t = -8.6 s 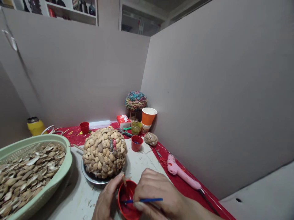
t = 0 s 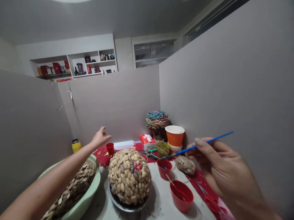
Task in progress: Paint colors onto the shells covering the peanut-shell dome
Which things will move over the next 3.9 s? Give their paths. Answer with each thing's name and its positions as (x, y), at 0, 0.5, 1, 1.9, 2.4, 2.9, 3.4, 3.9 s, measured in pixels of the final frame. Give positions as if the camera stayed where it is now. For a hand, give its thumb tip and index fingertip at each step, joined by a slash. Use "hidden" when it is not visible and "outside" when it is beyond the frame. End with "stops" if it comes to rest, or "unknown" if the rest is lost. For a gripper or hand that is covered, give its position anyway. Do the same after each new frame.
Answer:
blue paintbrush: (195, 147) (181, 150) (186, 165) outside outside outside (164, 216) (159, 219)
red cup of dark paint: (110, 149) (111, 147) (107, 134) outside outside outside outside outside
left hand: (111, 134)/(109, 131) (115, 142)/(113, 139) (109, 136)/(109, 129) outside/(134, 198) outside/(138, 206) outside/(138, 207) outside/(142, 211) outside/(143, 207)
right hand: (193, 140)/(195, 143) (175, 144)/(177, 148) unknown

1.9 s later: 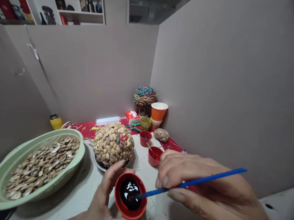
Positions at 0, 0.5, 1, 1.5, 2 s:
blue paintbrush: (188, 183) (152, 197) (147, 199) (146, 176) (141, 178)
red cup of dark paint: (130, 196) (137, 203) (135, 198) (133, 195) (132, 193)
left hand: (134, 219)/(119, 165) outside/(122, 170) outside/(122, 170) (135, 219)/(125, 172) (133, 205)/(126, 170)
right hand: (169, 191)/(169, 196) (145, 201)/(144, 213) (140, 200)/(142, 206) (137, 186)/(137, 189) (136, 185)/(137, 186)

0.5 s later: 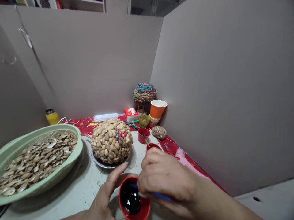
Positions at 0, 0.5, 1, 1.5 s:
blue paintbrush: (153, 193) (147, 195) (147, 172) (141, 175)
red cup of dark paint: (134, 198) (132, 193) (131, 190) (130, 188)
left hand: outside/(121, 166) (132, 218)/(120, 166) (133, 213)/(123, 168) (131, 199)/(125, 166)
right hand: (146, 197)/(144, 209) (140, 197)/(141, 202) (137, 183)/(137, 185) (136, 181)/(137, 182)

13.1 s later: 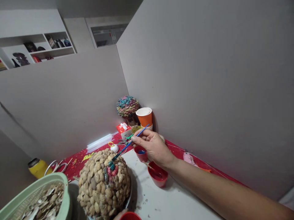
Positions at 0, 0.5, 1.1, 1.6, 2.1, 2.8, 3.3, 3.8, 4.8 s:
blue paintbrush: (130, 142) (133, 139) (140, 146) (136, 162) (140, 161) (141, 159) (141, 158) (142, 163) (142, 219)
right hand: (130, 138)/(134, 137) (133, 135)/(136, 135) (146, 140)/(151, 137) (141, 159)/(145, 155) (145, 156)/(148, 153) (146, 154)/(148, 152) (147, 154)/(150, 150) (147, 159)/(150, 155) outside

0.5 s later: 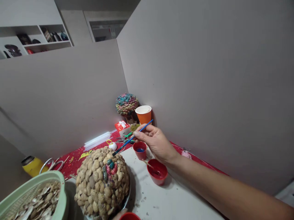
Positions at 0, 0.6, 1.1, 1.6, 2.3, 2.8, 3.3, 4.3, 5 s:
blue paintbrush: (133, 137) (143, 144) (137, 161) (141, 159) (141, 157) (142, 157) (143, 161) (144, 219) outside
right hand: (133, 133)/(136, 133) (150, 138)/(154, 135) (142, 158)/(145, 153) (146, 154)/(148, 151) (147, 152)/(149, 150) (149, 152)/(150, 149) (149, 157)/(151, 153) outside outside

